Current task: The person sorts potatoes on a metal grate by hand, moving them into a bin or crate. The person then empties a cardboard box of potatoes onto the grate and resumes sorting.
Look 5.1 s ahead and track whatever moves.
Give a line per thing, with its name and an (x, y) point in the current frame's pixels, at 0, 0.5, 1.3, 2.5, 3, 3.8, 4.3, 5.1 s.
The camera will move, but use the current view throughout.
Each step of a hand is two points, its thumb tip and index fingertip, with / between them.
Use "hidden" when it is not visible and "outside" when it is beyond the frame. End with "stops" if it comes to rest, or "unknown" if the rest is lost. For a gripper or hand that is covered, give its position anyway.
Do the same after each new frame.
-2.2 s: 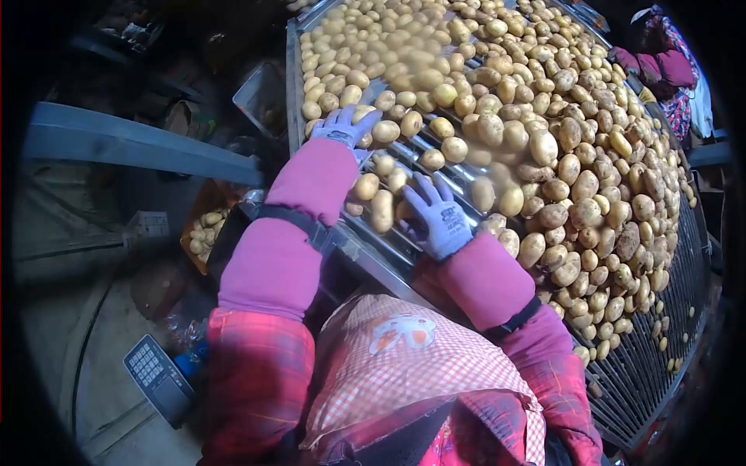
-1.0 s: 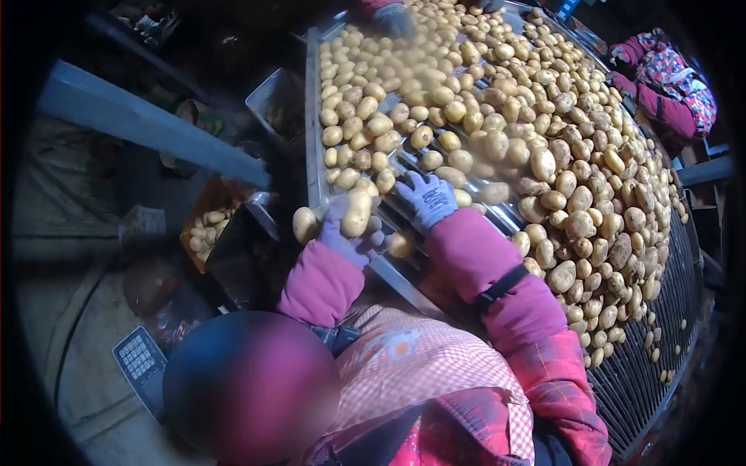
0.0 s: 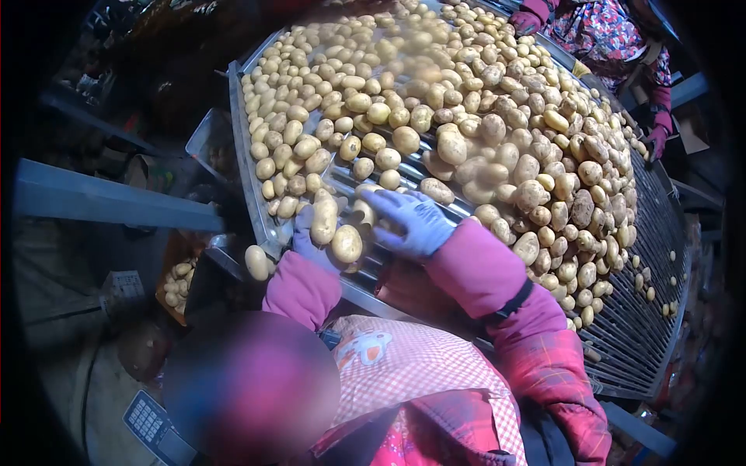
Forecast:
handful of large yellow potatoes: (336, 231) (330, 233) (317, 227) (314, 228) (314, 226) (168, 339) (178, 280) (170, 263)
pair of brownish potatoes: hidden hidden hidden hidden (425, 115) (248, 248) (244, 297) hidden
left hand: (308, 211)/(341, 198) (293, 208)/(345, 200) (283, 206)/(317, 202) (292, 212)/(306, 195) (315, 206)/(318, 191) (165, 339)/(168, 345) (188, 289)/(175, 280) (175, 261)/(166, 261)
right hand: (385, 222)/(374, 184) (386, 198)/(382, 156) (363, 225)/(357, 186) (439, 162)/(447, 124) (431, 117)/(422, 120) (242, 249)/(242, 235) (235, 296)/(247, 282) (206, 304)/(214, 297)

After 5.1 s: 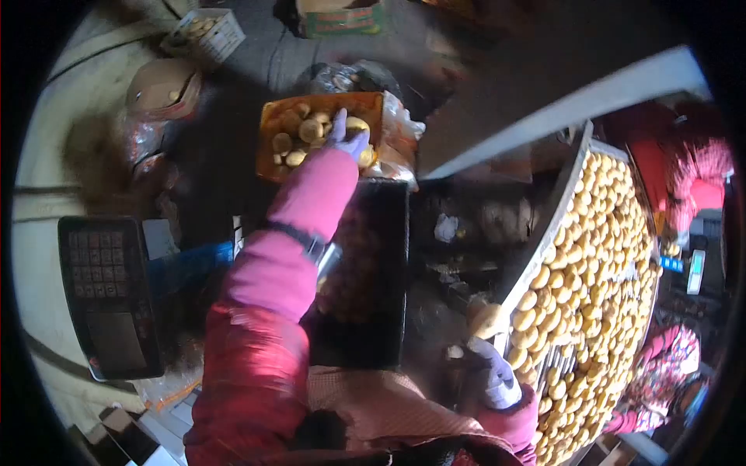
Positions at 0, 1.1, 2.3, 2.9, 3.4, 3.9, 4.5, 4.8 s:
left hand: (364, 140)/(351, 119) (566, 364)/(576, 341) (567, 348)/(559, 370) (562, 333)/(573, 342) (569, 336)/(575, 343) (549, 376)/(569, 350) (579, 344)/(586, 348) (546, 329)/(571, 328)
right hand: (494, 374)/(472, 344) (557, 432)/(547, 420) (588, 330)/(598, 318) (607, 331)/(613, 321) (598, 321)/(610, 309) (583, 376)/(592, 359) (588, 349)/(604, 333) (586, 380)/(614, 362)

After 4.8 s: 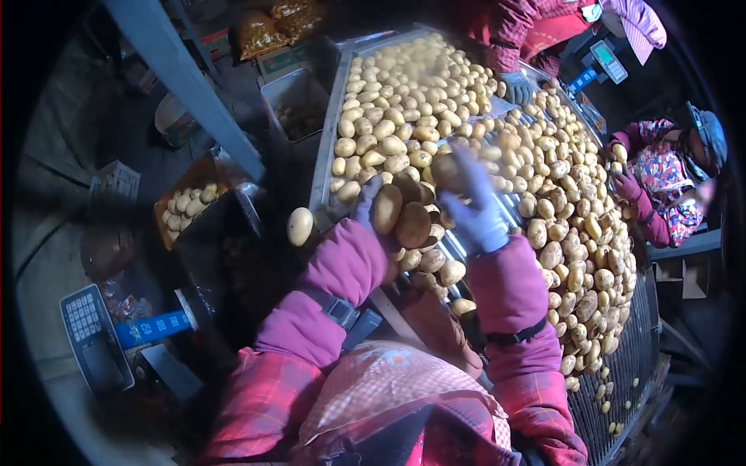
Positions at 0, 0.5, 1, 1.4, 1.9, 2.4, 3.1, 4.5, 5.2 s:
handful of large yellow potatoes: (401, 212) (284, 264) (138, 240) (168, 204) (165, 202) hidden hidden hidden hidden
large oval tan potato: (449, 174) (285, 229) (224, 240) (219, 222) (168, 179) hidden hidden hidden hidden
left hand: (353, 192)/(387, 172) (251, 229)/(285, 214) (122, 231)/(130, 225) (178, 206)/(173, 194) (176, 202)/(172, 193) (179, 211)/(171, 199) (298, 225)/(291, 191) (448, 220)/(444, 216) (443, 218)/(447, 213)
right hand: (439, 195)/(454, 150) (289, 249)/(276, 201) (216, 251)/(231, 220) (214, 226)/(224, 210) (180, 193)/(183, 167) (185, 246)/(183, 230) (359, 290)/(355, 269) (499, 221)/(511, 202) (488, 277)/(508, 243)

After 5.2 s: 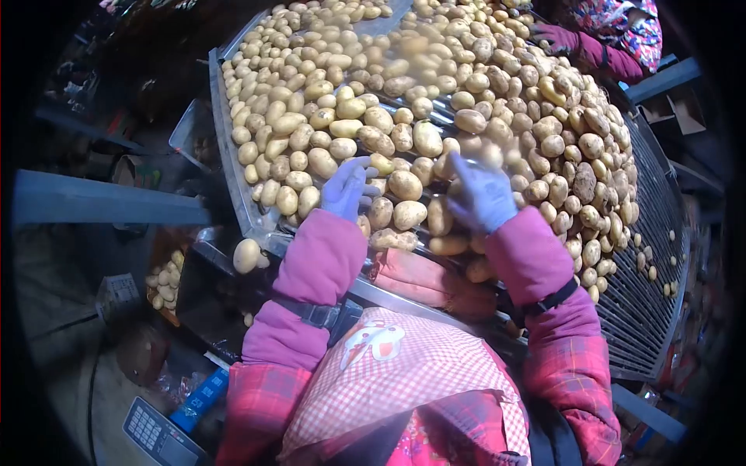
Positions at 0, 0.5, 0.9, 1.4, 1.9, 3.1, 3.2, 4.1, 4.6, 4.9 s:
potato with a green patch: (380, 165) (377, 163) (350, 168) (335, 198) (318, 247) (339, 229) (339, 230) (383, 227) (325, 202) (314, 197)
left hand: (361, 169)/(368, 160) (358, 166)/(366, 160) (332, 162)/(358, 162) (288, 196)/(333, 178) (277, 244)/(318, 238) (322, 251)/(320, 219) (324, 250)/(320, 218) (394, 240)/(379, 214) (327, 219)/(307, 192) (299, 209)/(314, 191)
right hand: (450, 202)/(454, 155) (417, 144)/(424, 121) (380, 167)/(372, 123) (432, 122)/(434, 93) (388, 211)/(386, 170) (353, 202)/(367, 174) (350, 201)/(365, 173) (386, 196)/(373, 190) (365, 209)/(355, 169) (363, 192)/(363, 149)

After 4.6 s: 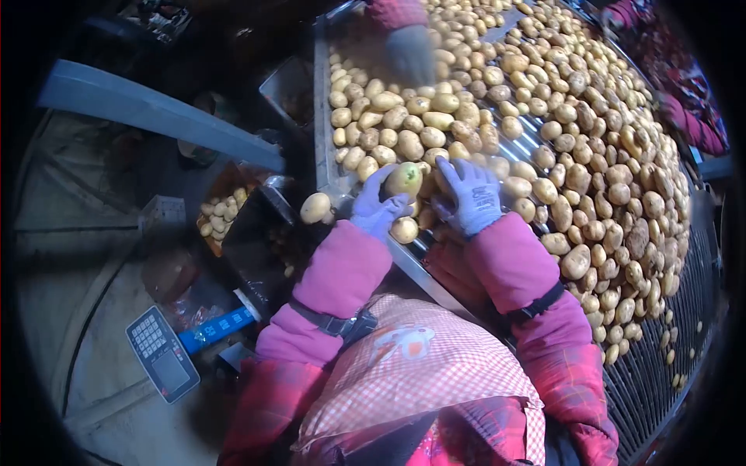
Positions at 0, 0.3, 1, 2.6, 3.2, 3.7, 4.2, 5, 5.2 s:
potato with a green patch: (403, 182) (396, 173) (376, 174) (261, 156) hidden hidden hidden hidden hidden
pair of large yellow potatoes: hidden hidden (380, 218) (263, 279) (240, 267) (207, 203) hidden hidden hidden
left hand: (404, 196)/(392, 167) (383, 179)/(398, 168) (351, 181)/(389, 170) (236, 259)/(251, 244) (220, 262)/(233, 248) (186, 209)/(199, 205) (202, 213)/(208, 203) (486, 189)/(485, 155) (488, 202)/(478, 168)
right hand: (439, 199)/(441, 160) (443, 182)/(452, 143) (447, 132)/(455, 118) (256, 163)/(260, 130) (330, 226)/(323, 196) (340, 225)/(334, 191) (340, 225)/(329, 191) (516, 294)/(523, 274) (506, 304)/(514, 281)

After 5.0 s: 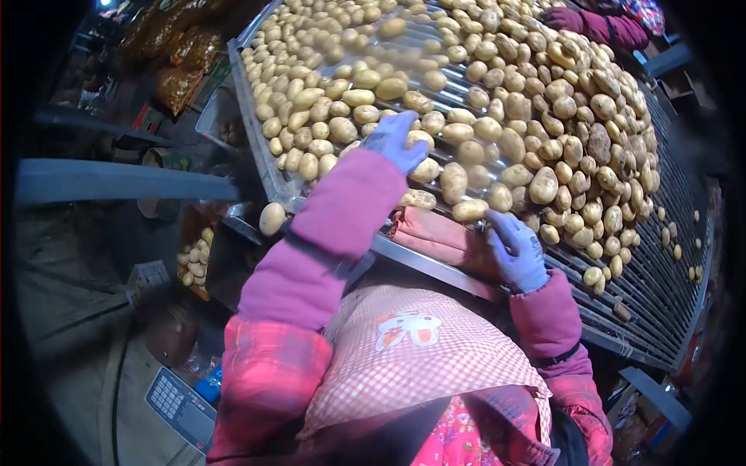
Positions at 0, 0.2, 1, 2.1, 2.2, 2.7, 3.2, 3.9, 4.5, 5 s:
handful of three large potatoes: hidden hidden (331, 200) (324, 214) (308, 222) (284, 237) (315, 219) (207, 282) (186, 241) hidden
left hand: (423, 144)/(412, 113) (434, 157)/(415, 129) (294, 188)/(331, 179) (294, 205)/(323, 177) (282, 210)/(314, 188) (266, 231)/(285, 213) (299, 221)/(327, 196) (189, 295)/(197, 268) (189, 237)/(180, 239) (206, 235)/(196, 230)
right hand: (490, 235)/(489, 213) (483, 248)/(483, 222) (411, 154)/(407, 143) (334, 173)/(322, 153) (363, 145)/(354, 127) (380, 173)/(373, 147) (364, 141)/(351, 136) (304, 225)/(285, 204) (301, 227)/(281, 208) (299, 227)/(280, 212)

